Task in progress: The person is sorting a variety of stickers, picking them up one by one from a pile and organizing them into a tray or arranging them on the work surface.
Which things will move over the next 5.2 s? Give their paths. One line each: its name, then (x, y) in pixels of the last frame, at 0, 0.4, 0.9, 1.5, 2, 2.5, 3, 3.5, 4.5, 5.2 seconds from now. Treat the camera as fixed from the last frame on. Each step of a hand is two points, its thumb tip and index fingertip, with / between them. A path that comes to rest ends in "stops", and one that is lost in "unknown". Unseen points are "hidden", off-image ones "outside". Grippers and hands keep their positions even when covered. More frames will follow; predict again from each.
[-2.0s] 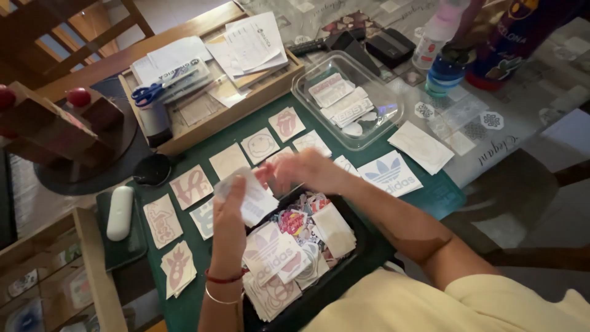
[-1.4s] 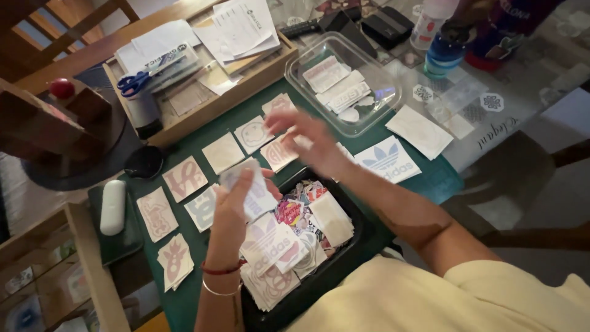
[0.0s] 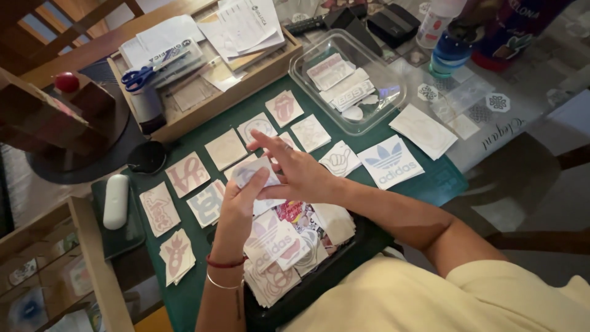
stack of white Corona logo stickers: (257, 182) (259, 179) (257, 177) (252, 175) (259, 179) (263, 185) (263, 185) (262, 185) (233, 184) (236, 189)
left hand: (265, 165)/(278, 161) (262, 166)/(277, 168) (254, 168)/(270, 169) (247, 167)/(245, 137) (260, 171)/(243, 135) (282, 180)/(291, 160) (272, 175)/(285, 170) (271, 177)/(284, 169) (221, 162)/(242, 155) (232, 165)/(252, 163)
right hand: (256, 196)/(253, 131) (261, 187)/(250, 136) (265, 172)/(258, 165) (270, 154)/(265, 166) (268, 199)/(262, 199) (268, 203)/(263, 208) (271, 204)/(269, 207) (266, 206)/(269, 210) (390, 54)/(360, 28) (433, 61)/(416, 27)

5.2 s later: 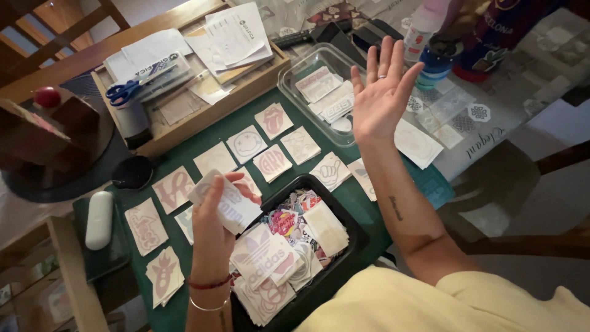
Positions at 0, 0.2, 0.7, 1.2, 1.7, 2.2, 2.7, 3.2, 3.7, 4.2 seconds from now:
stack of white Corona logo stickers: (228, 202) (228, 202) (229, 202) (230, 202) (229, 203) (243, 199) (250, 198) (245, 204) (255, 198) (250, 203)
left hand: (223, 178)/(243, 176) (223, 178)/(244, 177) (224, 178)/(246, 177) (226, 178)/(247, 178) (227, 178)/(247, 178) (245, 182)/(250, 159) (252, 181)/(267, 187) (239, 178)/(259, 191) (260, 177)/(277, 198) (244, 178)/(260, 204)
right hand: (419, 73)/(401, 40) (420, 73)/(401, 41) (418, 76)/(399, 41) (414, 73)/(390, 40) (414, 72)/(389, 40) (301, 127)/(286, 138) (248, 218)/(264, 211) (248, 229)/(275, 218) (258, 209)/(269, 213) (256, 226)/(270, 220)

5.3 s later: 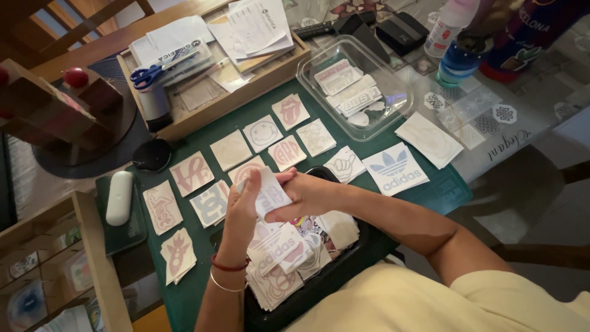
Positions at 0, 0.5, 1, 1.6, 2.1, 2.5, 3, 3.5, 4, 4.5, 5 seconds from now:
stack of white Corona logo stickers: (266, 192) (267, 190) (264, 186) (262, 185) (246, 179) (267, 177) (249, 178) (263, 177) (270, 186) (263, 185) (261, 191)
left hand: (258, 167)/(276, 188) (261, 167)/(279, 186) (263, 171)/(276, 182) (261, 175)/(278, 178) (259, 168)/(271, 161) (285, 176)/(284, 169) (256, 169)/(266, 159) (272, 169)/(248, 132) (289, 180)/(299, 166) (267, 164)/(280, 170) (256, 165)/(267, 176)
right hand: (274, 223)/(275, 223) (270, 216)/(283, 219) (267, 216)/(271, 219) (267, 209)/(270, 218) (280, 159)/(284, 158) (276, 170)/(283, 177) (290, 134)/(301, 150) (276, 193)/(276, 192) (273, 198)/(271, 204) (272, 210)/(278, 206) (268, 217)/(283, 213)

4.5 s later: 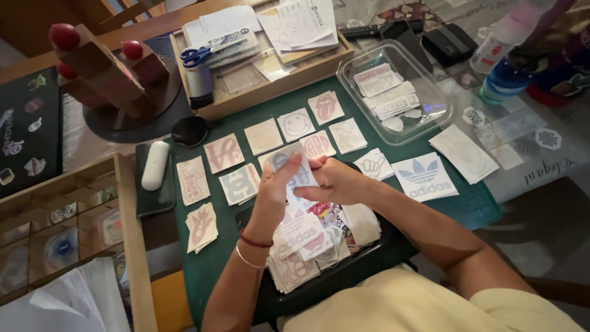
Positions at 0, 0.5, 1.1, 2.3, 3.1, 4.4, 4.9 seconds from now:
stack of white Corona logo stickers: (294, 171) (291, 176) (295, 166) (296, 172) (307, 162) (309, 168) (314, 170)
left hand: (303, 150)/(315, 157) (290, 151)/(299, 163) (301, 156)/(313, 159) (302, 158)/(313, 156) (316, 167)/(329, 168) (320, 173)/(326, 167) (316, 181)/(320, 190)
right hand: (298, 197)/(304, 195) (295, 202)/(308, 201) (301, 186)/(317, 193) (291, 208)/(278, 151) (302, 176)/(316, 106) (307, 159)/(299, 143) (307, 166)/(312, 170)

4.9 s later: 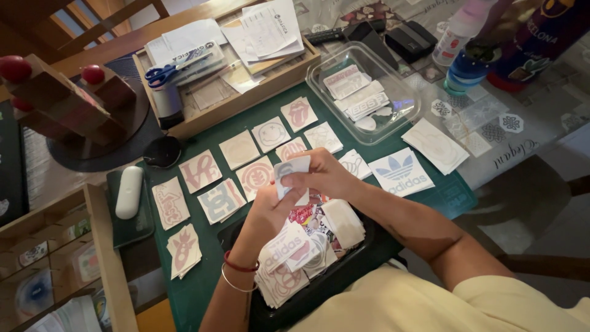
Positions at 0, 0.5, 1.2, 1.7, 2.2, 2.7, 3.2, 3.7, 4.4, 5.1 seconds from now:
left hand: (296, 189)/(301, 198) (310, 189)/(304, 204) (302, 183)/(307, 186) (313, 194)/(314, 193) (312, 196)/(316, 195) (299, 184)/(303, 189) (310, 191)/(318, 185) (300, 179)/(308, 175) (293, 175)/(304, 178) (308, 185)/(309, 192)
right hand: (285, 176)/(289, 180) (284, 171)/(302, 186) (280, 183)/(283, 182) (286, 172)/(303, 187) (286, 179)/(297, 191) (287, 189)/(288, 189) (287, 152)/(312, 184) (282, 166)/(273, 150) (284, 167)/(273, 150) (282, 179)/(295, 189)

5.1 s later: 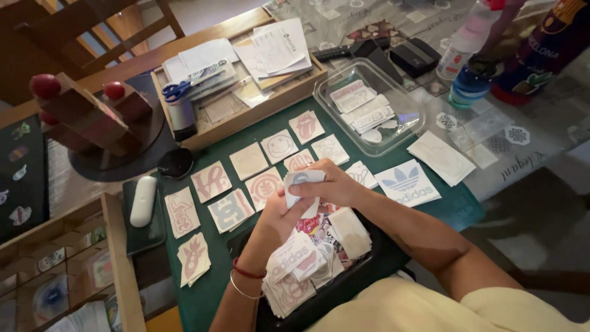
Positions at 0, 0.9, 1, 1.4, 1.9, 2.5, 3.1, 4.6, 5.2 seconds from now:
stack of white Corona logo stickers: (301, 192) (302, 182) (301, 182) (309, 186) (295, 178) (303, 181) (296, 181) (283, 163) (284, 169)
left hand: (315, 195)/(316, 202) (306, 183)/(315, 192) (311, 193)/(315, 197) (329, 210)/(330, 211) (312, 197)/(323, 198) (321, 200)/(322, 204) (302, 190)/(311, 185) (274, 172)/(282, 160) (280, 176)/(279, 155)
right hand: (290, 188)/(302, 198) (289, 190)/(298, 194) (292, 189)/(301, 195) (295, 171)/(310, 195) (290, 179)/(299, 190) (298, 168)/(313, 191) (294, 179)/(303, 194) (310, 144)/(310, 159) (302, 157)/(300, 170)

